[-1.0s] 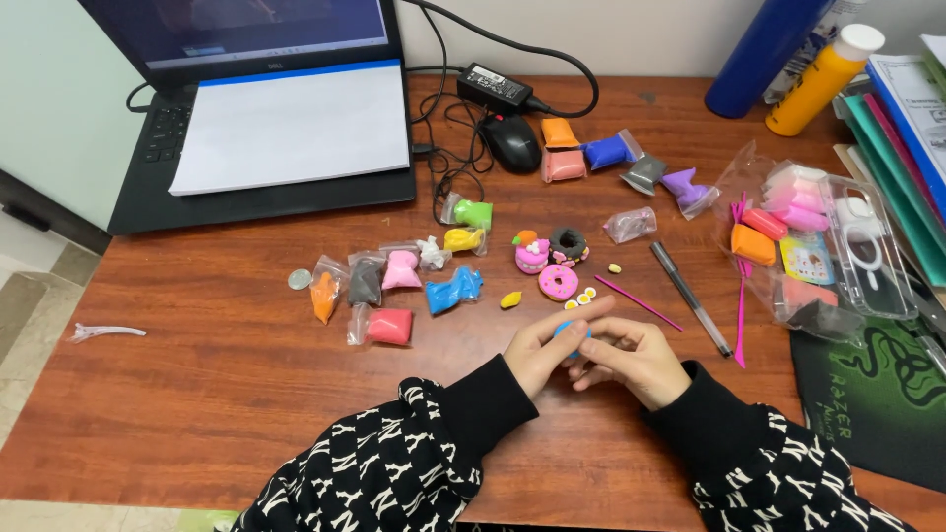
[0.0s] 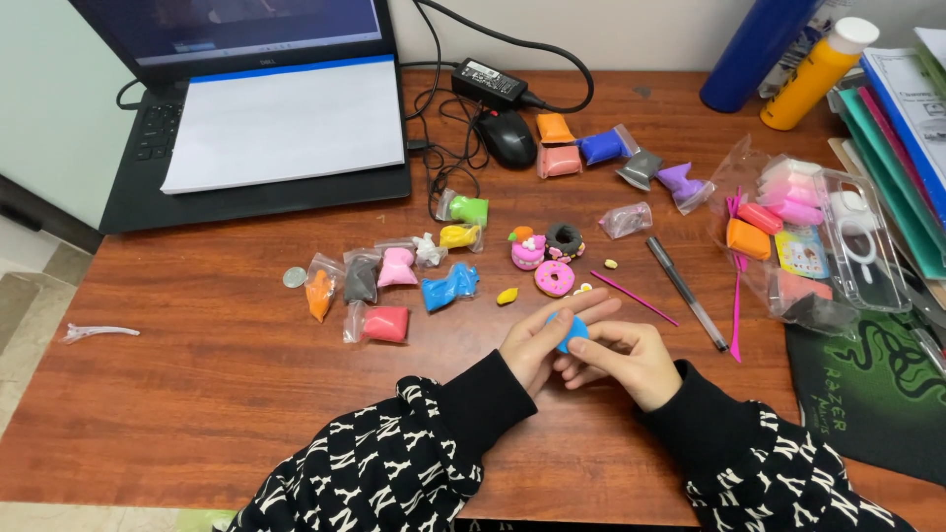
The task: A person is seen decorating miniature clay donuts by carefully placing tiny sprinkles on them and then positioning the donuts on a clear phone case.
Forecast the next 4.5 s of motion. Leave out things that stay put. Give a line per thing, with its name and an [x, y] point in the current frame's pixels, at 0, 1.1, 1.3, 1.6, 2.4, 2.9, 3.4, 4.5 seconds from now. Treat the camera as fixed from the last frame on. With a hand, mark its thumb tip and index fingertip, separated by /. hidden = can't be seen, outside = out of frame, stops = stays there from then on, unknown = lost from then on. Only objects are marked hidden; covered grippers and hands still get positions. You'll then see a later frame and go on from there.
blue clay disc: [571, 334] [585, 317] [586, 315] [593, 329] [581, 323] [585, 317] [572, 326] [578, 319]
left hand: [572, 310]/[604, 291] [580, 323]/[581, 308] [580, 324]/[579, 315] [586, 333]/[585, 328] [574, 320]/[573, 314] [577, 312]/[572, 296] [576, 312]/[569, 297] [566, 308]/[563, 302]
right hand: [568, 344]/[560, 349] [597, 310]/[596, 311] [591, 307]/[588, 296] [589, 307]/[588, 298] [589, 316]/[587, 298] [580, 328]/[579, 298] stops

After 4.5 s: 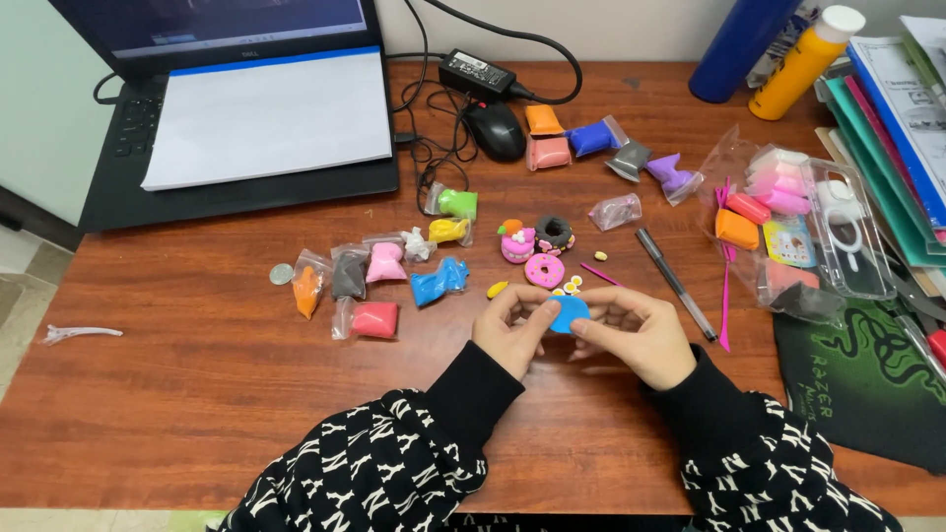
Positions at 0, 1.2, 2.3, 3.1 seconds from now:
left hand: [555, 303]/[552, 297] [574, 323]/[568, 305] [562, 308]/[555, 303] [571, 322]/[567, 322]
right hand: [574, 325]/[570, 300] [580, 314]/[577, 300] [570, 334]/[568, 322] [583, 313]/[578, 308]

